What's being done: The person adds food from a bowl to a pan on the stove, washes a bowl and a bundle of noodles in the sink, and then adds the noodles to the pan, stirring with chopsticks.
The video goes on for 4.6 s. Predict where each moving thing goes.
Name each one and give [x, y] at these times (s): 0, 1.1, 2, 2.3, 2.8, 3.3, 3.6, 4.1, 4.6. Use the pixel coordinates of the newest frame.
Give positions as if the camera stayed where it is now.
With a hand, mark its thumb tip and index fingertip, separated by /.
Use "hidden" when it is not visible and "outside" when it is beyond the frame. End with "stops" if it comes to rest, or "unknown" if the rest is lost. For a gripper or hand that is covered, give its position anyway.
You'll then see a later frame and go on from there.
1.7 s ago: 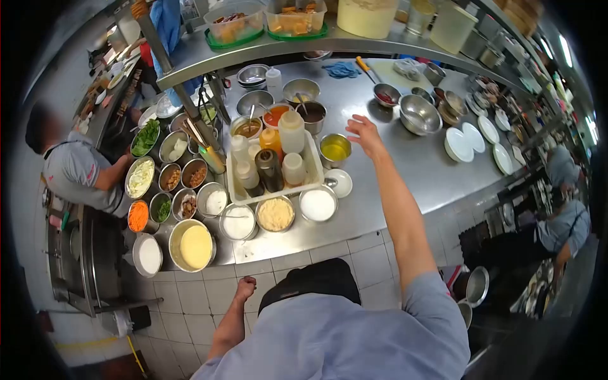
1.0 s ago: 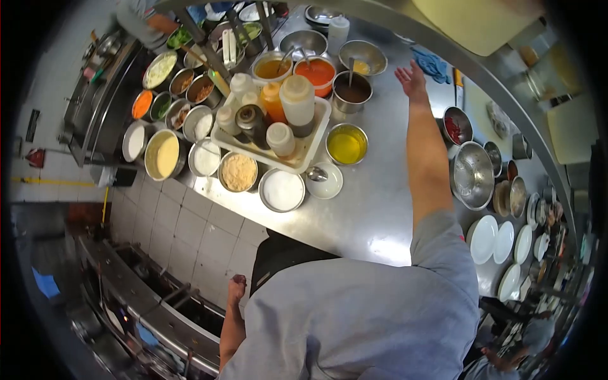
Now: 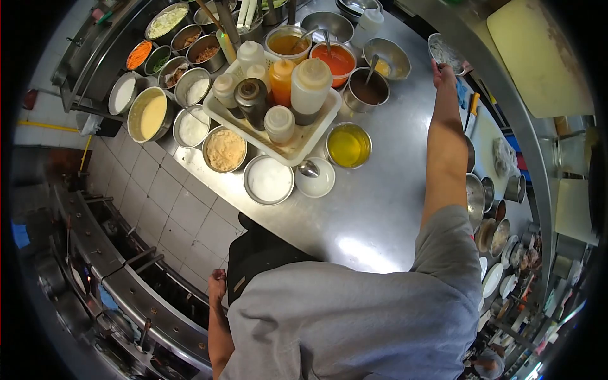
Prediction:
small steel mixing bowl: [447, 53] [430, 69] [119, 248] [98, 245] [70, 250] [70, 277] [72, 284] [70, 289] [71, 290]
white batter-coated food pieces: [446, 55] [429, 72] [123, 248] [100, 251] [69, 252] [70, 279] [76, 287] [74, 289] [73, 291]
left hand: [223, 273]/[224, 272] [223, 277]/[222, 275] [115, 256]/[120, 256] [104, 256]/[107, 256] [75, 257]/[76, 254] [75, 282]/[75, 280] [77, 289]/[78, 287] stops
right hand: [440, 64]/[444, 65] [432, 87]/[432, 85] [128, 234]/[126, 227] [104, 254]/[91, 244] [67, 252]/[65, 251] [66, 281]/[65, 281] [78, 288]/[78, 288] [74, 293]/[78, 294] [74, 294]/[77, 297]

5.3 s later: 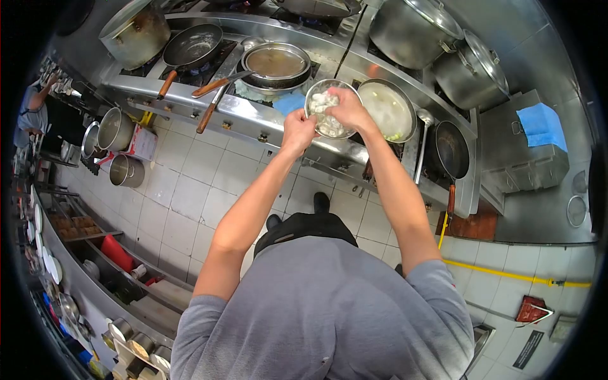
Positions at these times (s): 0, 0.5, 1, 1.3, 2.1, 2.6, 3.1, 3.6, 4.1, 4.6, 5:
small steel mixing bowl: [332, 108] [347, 98] [351, 93] [351, 92] [352, 90] [339, 93] [344, 96] [353, 99] [349, 98] [337, 101] [336, 102]
white batter-coated food pieces: [326, 111] [344, 99] [352, 95] [351, 94] [353, 92] [340, 96] [345, 99] [354, 105] [350, 103] [338, 106] [336, 106]
left hand: [316, 116]/[317, 119] [330, 105]/[330, 109] [333, 102]/[335, 104] [336, 99]/[336, 102] [337, 97]/[339, 98] [325, 102]/[328, 103] [331, 106]/[333, 107] [340, 107]/[341, 109] [335, 107]/[338, 107] [323, 112]/[326, 112] [321, 113]/[324, 113]
right hand: [323, 111]/[325, 95] [344, 88]/[344, 82] [367, 78]/[359, 59] [365, 85]/[357, 71] [369, 79]/[365, 76] [380, 97]/[379, 94] [363, 99]/[358, 91] [353, 96]/[350, 89] [379, 83]/[377, 80] [380, 116]/[378, 116] [398, 117]/[395, 111]

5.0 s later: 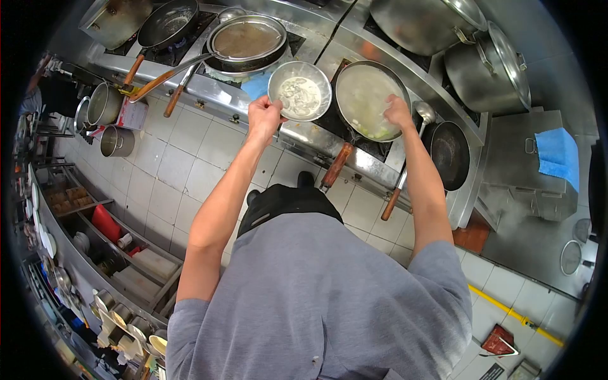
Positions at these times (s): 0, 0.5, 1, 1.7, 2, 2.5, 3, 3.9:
small steel mixing bowl: [299, 91] [307, 91] [317, 89] [325, 97] [319, 94] [313, 92] [307, 92] [300, 94]
white batter-coated food pieces: [299, 96] [307, 96] [311, 94] [325, 102] [319, 100] [312, 97] [307, 96] [300, 99]
left hand: [280, 104]/[284, 104] [286, 103]/[287, 106] [298, 101]/[297, 106] [306, 107]/[307, 108] [300, 105]/[303, 105] [294, 104]/[298, 104] [287, 104]/[290, 104] [281, 106]/[280, 113]
right hand: [388, 111]/[386, 103] [389, 84]/[389, 78] [318, 106]/[316, 93] [334, 91]/[333, 89] [378, 84]/[377, 84] [388, 110]/[387, 110] [395, 98]/[395, 99] [361, 76]/[361, 75]

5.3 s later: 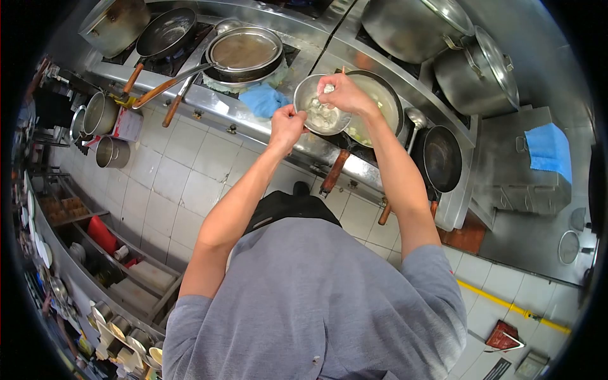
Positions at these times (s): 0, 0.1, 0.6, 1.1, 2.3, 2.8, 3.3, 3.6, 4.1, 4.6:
small steel mixing bowl: [322, 104] [323, 104] [312, 99] [310, 101] [327, 103] [330, 102] [332, 103] [329, 103] [322, 103] [320, 105]
white batter-coated food pieces: [322, 111] [322, 111] [311, 106] [309, 106] [317, 106] [320, 110] [324, 113] [330, 109] [320, 110] [319, 112]
left hand: [304, 114]/[305, 116] [305, 113]/[306, 116] [294, 111]/[297, 112] [292, 112]/[294, 114] [307, 113]/[306, 118] [310, 113]/[310, 116] [313, 114]/[312, 117] [312, 113]/[312, 115] [303, 113]/[302, 119] [301, 116]/[301, 120]
right hand: [320, 99]/[321, 97] [327, 94]/[328, 91] [354, 109]/[353, 108] [373, 124]/[374, 120] [327, 122]/[325, 110] [319, 121]/[320, 109] [324, 125]/[330, 116] [338, 106]/[341, 100] [374, 114]/[378, 112] [387, 107]/[389, 103]

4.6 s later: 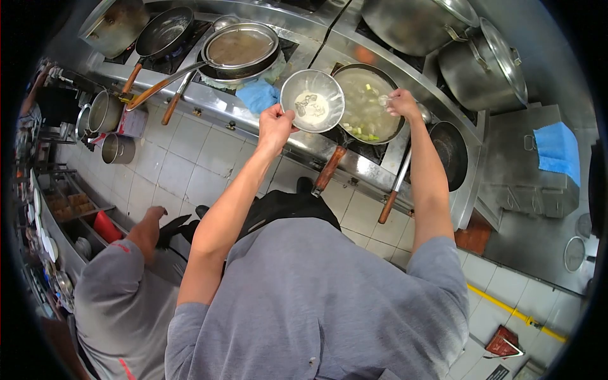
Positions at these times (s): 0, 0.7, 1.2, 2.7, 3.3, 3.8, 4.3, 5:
small steel mixing bowl: [313, 101] [307, 100] [307, 101] [323, 103] [329, 101] [333, 102] [328, 98] [306, 99]
white batter-coated food pieces: [312, 107] [305, 107] [307, 108] [315, 121] [316, 112] [325, 107] [349, 87] [369, 99]
left hand: [292, 112]/[293, 117] [287, 113]/[286, 119] [287, 114]/[289, 116] [300, 102]/[305, 109] [307, 99]/[310, 108] [314, 103]/[313, 113] [307, 101]/[309, 108] [286, 104]/[289, 113]
right hand: [388, 102]/[390, 98] [396, 109]/[393, 106] [396, 101]/[392, 96] [308, 115]/[302, 109] [307, 103]/[304, 100] [312, 90]/[311, 90] [344, 78]/[345, 79] [365, 98]/[367, 100]

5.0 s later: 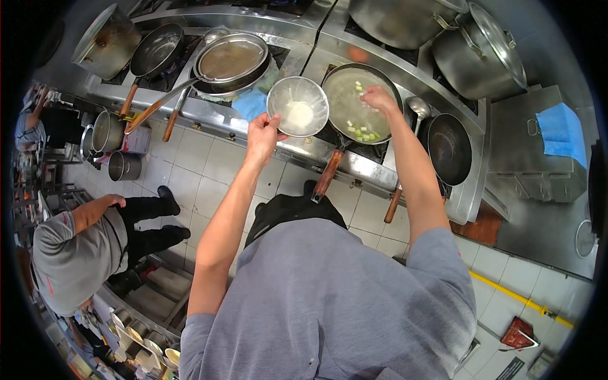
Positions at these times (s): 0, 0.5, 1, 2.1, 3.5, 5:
small steel mixing bowl: [297, 106] [293, 112] [296, 113] [432, 342] outside outside
white batter-coated food pieces: [364, 99] [361, 86] [361, 93] hidden hidden hidden
left hand: [278, 114]/[282, 121] [274, 120]/[279, 126] [275, 121]/[279, 130] [414, 298]/[409, 300] outside outside
right hand: [360, 98]/[363, 100] [360, 80]/[358, 78] [359, 99]/[359, 97] [402, 352]/[405, 352] outside outside/[432, 379]

